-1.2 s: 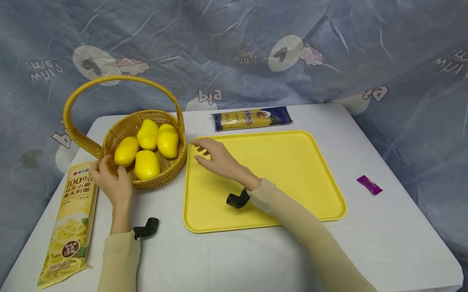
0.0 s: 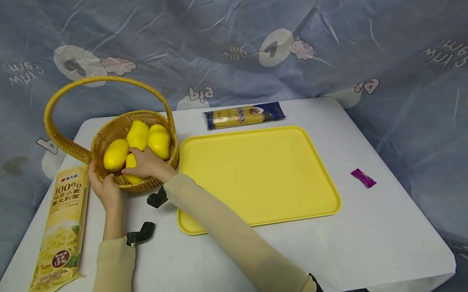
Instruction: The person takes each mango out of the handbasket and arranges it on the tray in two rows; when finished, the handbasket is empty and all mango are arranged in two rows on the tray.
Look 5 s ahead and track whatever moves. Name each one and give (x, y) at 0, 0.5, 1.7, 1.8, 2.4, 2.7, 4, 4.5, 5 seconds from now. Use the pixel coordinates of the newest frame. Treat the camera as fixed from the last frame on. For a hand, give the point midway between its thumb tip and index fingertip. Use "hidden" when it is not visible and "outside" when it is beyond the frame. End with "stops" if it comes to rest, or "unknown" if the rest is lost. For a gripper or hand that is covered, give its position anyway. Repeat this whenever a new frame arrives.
yellow mango: (135, 169) (134, 167) (158, 155) (167, 157) (218, 151) (230, 145) (233, 144) (233, 145) (229, 146)
right hand: (130, 160) (129, 164) (153, 154) (162, 155) (216, 146) (229, 140) (233, 135) stops

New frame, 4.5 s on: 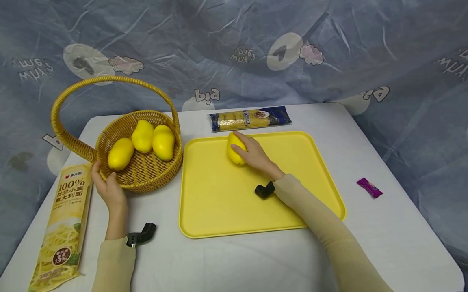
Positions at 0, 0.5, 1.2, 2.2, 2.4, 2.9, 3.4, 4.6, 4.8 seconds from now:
right hand: (238, 139) (239, 138) (240, 137) (242, 132) (242, 130) (236, 131) (215, 134) (160, 129) (159, 130)

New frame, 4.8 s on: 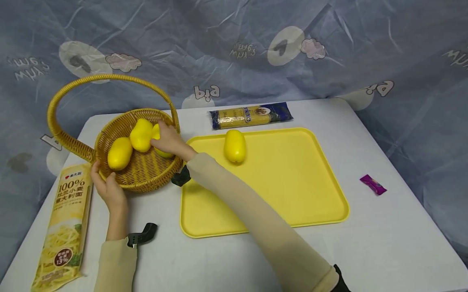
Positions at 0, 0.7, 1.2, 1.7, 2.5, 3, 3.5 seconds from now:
yellow mango: (162, 140) (157, 144) (149, 139) (153, 138) (198, 139) (240, 133) (260, 133)
right hand: (158, 128) (151, 143) (145, 141) (152, 142) (201, 144) (243, 135) (262, 133)

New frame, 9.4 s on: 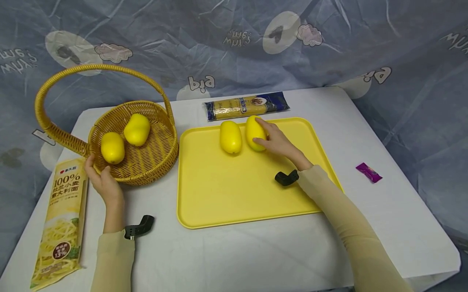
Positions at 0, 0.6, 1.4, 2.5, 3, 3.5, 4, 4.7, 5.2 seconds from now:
right hand: (260, 128) (261, 127) (264, 122) (182, 128) (143, 124) (118, 127) (111, 145) (110, 155) (117, 154)

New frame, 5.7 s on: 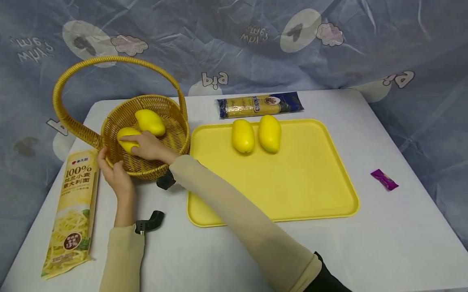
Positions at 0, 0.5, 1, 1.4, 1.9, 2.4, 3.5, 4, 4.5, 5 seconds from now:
yellow mango: (130, 140) (138, 132) (166, 139) (201, 152) (232, 164) (247, 171) (250, 180) stops
right hand: (131, 142) (141, 135) (171, 147) (208, 162) (239, 174) (254, 178) (260, 190) stops

